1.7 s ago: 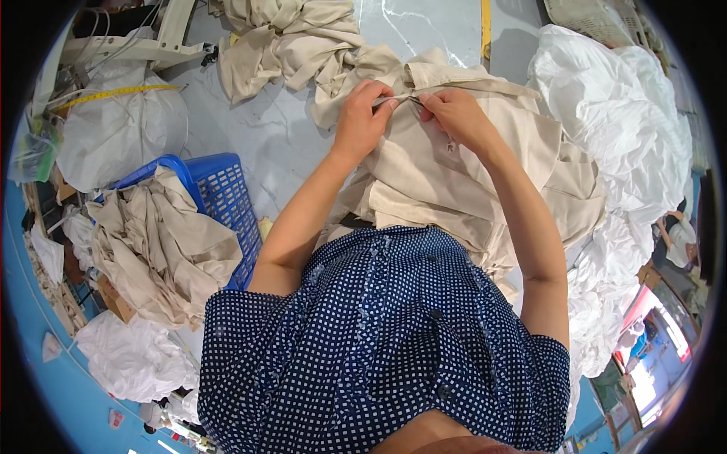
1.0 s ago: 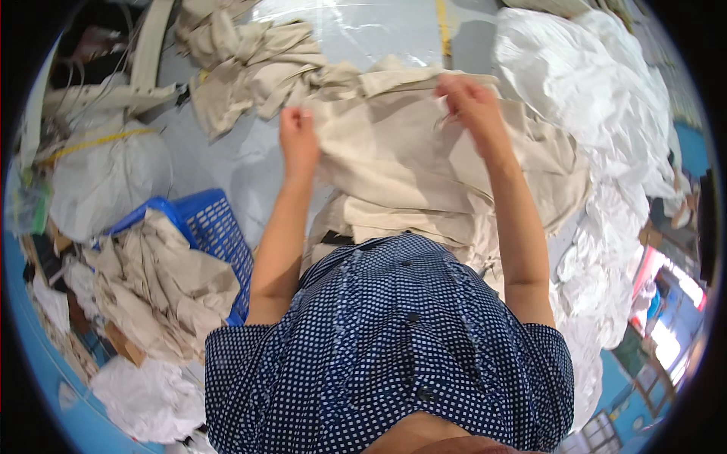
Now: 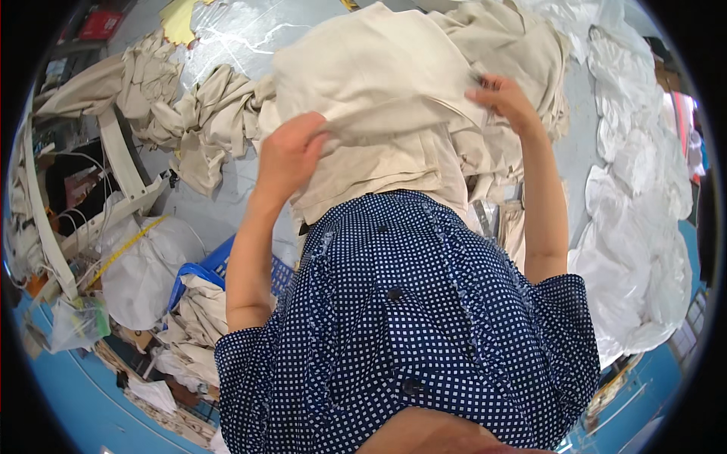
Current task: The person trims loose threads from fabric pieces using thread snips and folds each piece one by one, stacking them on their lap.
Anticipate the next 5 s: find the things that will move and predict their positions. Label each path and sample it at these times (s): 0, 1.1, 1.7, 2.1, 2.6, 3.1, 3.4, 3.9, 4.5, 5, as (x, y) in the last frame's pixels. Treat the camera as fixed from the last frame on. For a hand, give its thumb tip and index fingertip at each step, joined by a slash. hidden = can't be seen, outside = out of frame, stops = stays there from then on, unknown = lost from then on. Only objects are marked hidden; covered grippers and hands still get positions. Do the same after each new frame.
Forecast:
black thread snips: (482, 81) hidden (507, 75) (536, 55) hidden (606, 116) (545, 119) (456, 133) (365, 108) (316, 145)
beige fabric piece: (375, 79) (263, 63) (371, 96) (386, 69) (386, 69) hidden hidden hidden hidden hidden
beige fabric piece: hidden (511, 74) (511, 74) (517, 55) (676, 124) (402, 70) (392, 102) (383, 94) (331, 118) (301, 116)

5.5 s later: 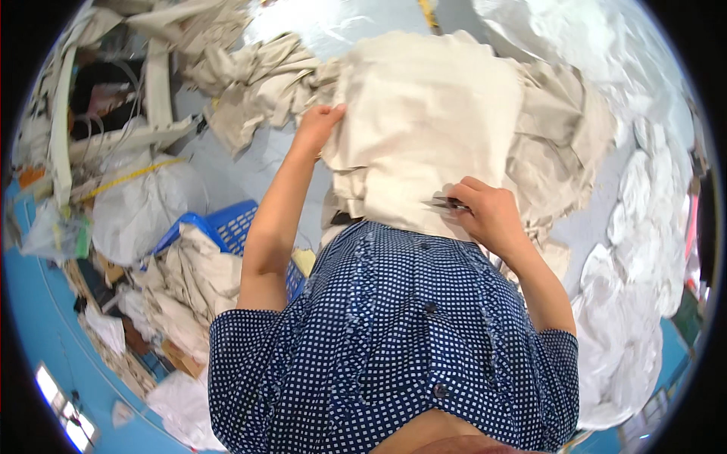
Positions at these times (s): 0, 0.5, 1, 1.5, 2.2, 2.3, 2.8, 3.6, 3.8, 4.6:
black thread snips: (450, 203) (520, 102) (552, 79) (629, 122) (593, 105) (585, 102) (549, 91) (521, 116) (420, 109) (473, 86)
beige fabric piece: (426, 125) (412, 96) (499, 103) (499, 103) (499, 103) (499, 103) (499, 103) (499, 103) hidden hidden
beige fabric piece: hidden (563, 107) (573, 115) (573, 113) (606, 64) (570, 22) (438, 68) (432, 90) (401, 87) (406, 98)
left hand: (338, 111)/(338, 114) (273, 66)/(264, 67) (456, 174)/(480, 146) (476, 152)/(497, 137) (606, 94)/(602, 54) (569, 25)/(551, 17) (418, 131)/(398, 124) (441, 152)/(445, 148) (447, 156)/(452, 148) (439, 169)/(448, 162)
right hand: (458, 214)/(456, 199) (509, 99)/(508, 104) (539, 68)/(546, 73) (621, 125)/(620, 128) unknown

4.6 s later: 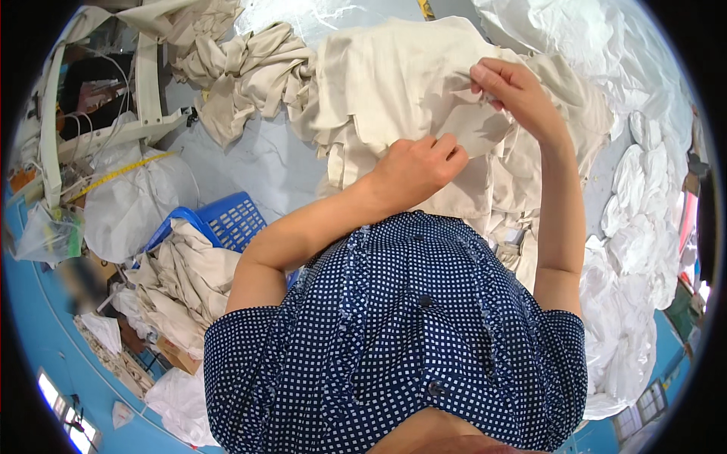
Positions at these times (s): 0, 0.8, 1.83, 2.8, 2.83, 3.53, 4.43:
black thread snips: (473, 79) (562, 137) (671, 201) (552, 143) (552, 155) (511, 168) (436, 155)
beige fabric piece: (403, 91) (441, 101) (459, 142) hidden hidden hidden hidden
beige fabric piece: (562, 102) (562, 102) (613, 202) (442, 100) (441, 99) (444, 101) (420, 105)
left hand: (437, 163)/(446, 156) (412, 204)/(417, 200) (573, 146)/(580, 126) (484, 196)/(487, 188) (484, 200)/(486, 193) (480, 214)/(481, 211) (467, 222)/(469, 218)
right hand: (475, 63)/(481, 87) (555, 132)/(559, 126) (664, 193)/(661, 192) (562, 128)/(535, 137) (560, 144)/(535, 152) (515, 153)/(503, 171) (438, 151)/(457, 170)

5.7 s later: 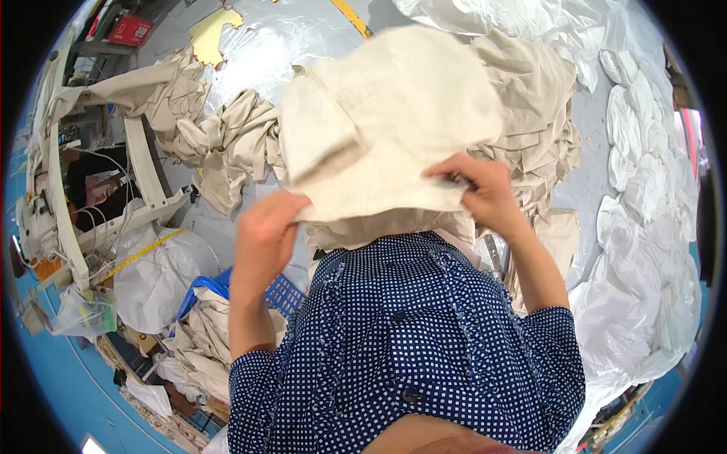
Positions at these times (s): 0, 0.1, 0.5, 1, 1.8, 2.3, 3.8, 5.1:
black thread snips: (457, 178) (441, 200) (516, 123) (567, 110) (417, 133) (461, 104) (350, 145) (459, 62)
beige fabric piece: (386, 125) (378, 137) (382, 136) (411, 226) stops
beige fabric piece: (528, 79) (528, 79) (528, 79) (513, 88) (371, 118) (362, 110) (319, 137) (357, 117)
left hand: (290, 216)/(302, 198) (315, 235)/(322, 222) (310, 173)/(296, 150) (326, 171)/(326, 159) (303, 129)/(302, 120) (425, 141)/(433, 128) (434, 175)/(436, 173) (413, 187)/(432, 171)
right hand: (462, 190)/(436, 173) (458, 203)/(434, 187) (509, 126)/(507, 120) (561, 104)/(565, 109) (414, 131)/(408, 134) (462, 87)/(458, 108) (347, 139)/(377, 143) (455, 51)/(467, 65)

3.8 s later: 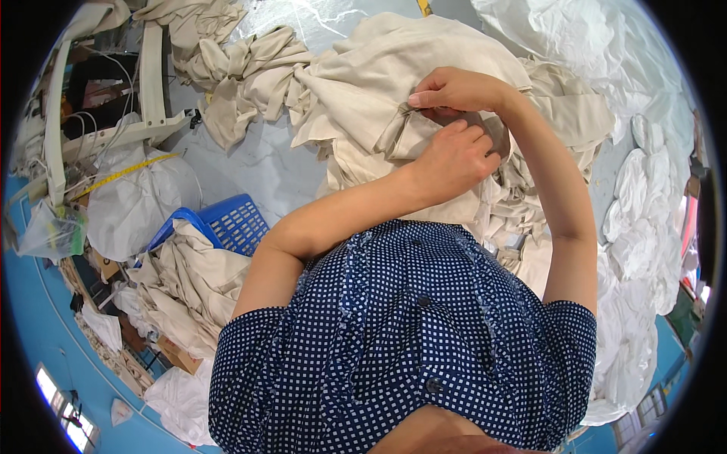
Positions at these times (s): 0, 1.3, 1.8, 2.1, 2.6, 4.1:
black thread snips: (410, 107) (526, 72) (537, 103) (543, 126) (600, 141) (488, 184)
beige fabric piece: (398, 85) (429, 82) outside (442, 80) (420, 194) (420, 194)
beige fabric piece: (568, 102) (568, 102) (568, 102) (568, 102) (566, 109) (471, 103)
left hand: (482, 163)/(485, 162) (467, 167)/(491, 159) unknown
right hand: (410, 100)/(437, 114) (527, 61)/(531, 78) (593, 14)/(587, 12) (532, 131)/(529, 132) (595, 131)/(594, 139) (498, 173)/(476, 192)

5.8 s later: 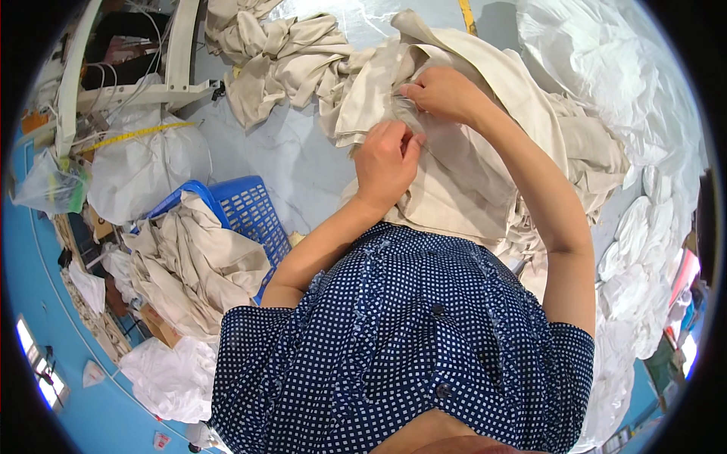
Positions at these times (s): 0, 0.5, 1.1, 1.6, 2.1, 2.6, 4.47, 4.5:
black thread snips: (403, 96) (479, 103) (536, 118) (575, 133) (546, 193) (601, 191) (528, 197) (529, 196)
beige fabric piece: (454, 119) (461, 117) (489, 89) (484, 107) (509, 141) (509, 141) hidden hidden
beige fabric piece: hidden hidden hidden (606, 172) (606, 172) (592, 156) (530, 144) (529, 143)
left hand: (416, 137)/(404, 141) (377, 95)/(369, 101) (351, 39)/(354, 38) (349, 38)/(348, 39) (356, 95)/(351, 66) (479, 166)/(476, 163) (496, 202)/(517, 206) (496, 203)/(517, 206)
right hand: (402, 85)/(426, 99) (455, 108)/(468, 113) (596, 44)/(600, 48) (562, 135)/(558, 138) (543, 194)/(539, 195) (595, 186)/(597, 181) (537, 191)/(528, 211) (537, 190)/(528, 210)

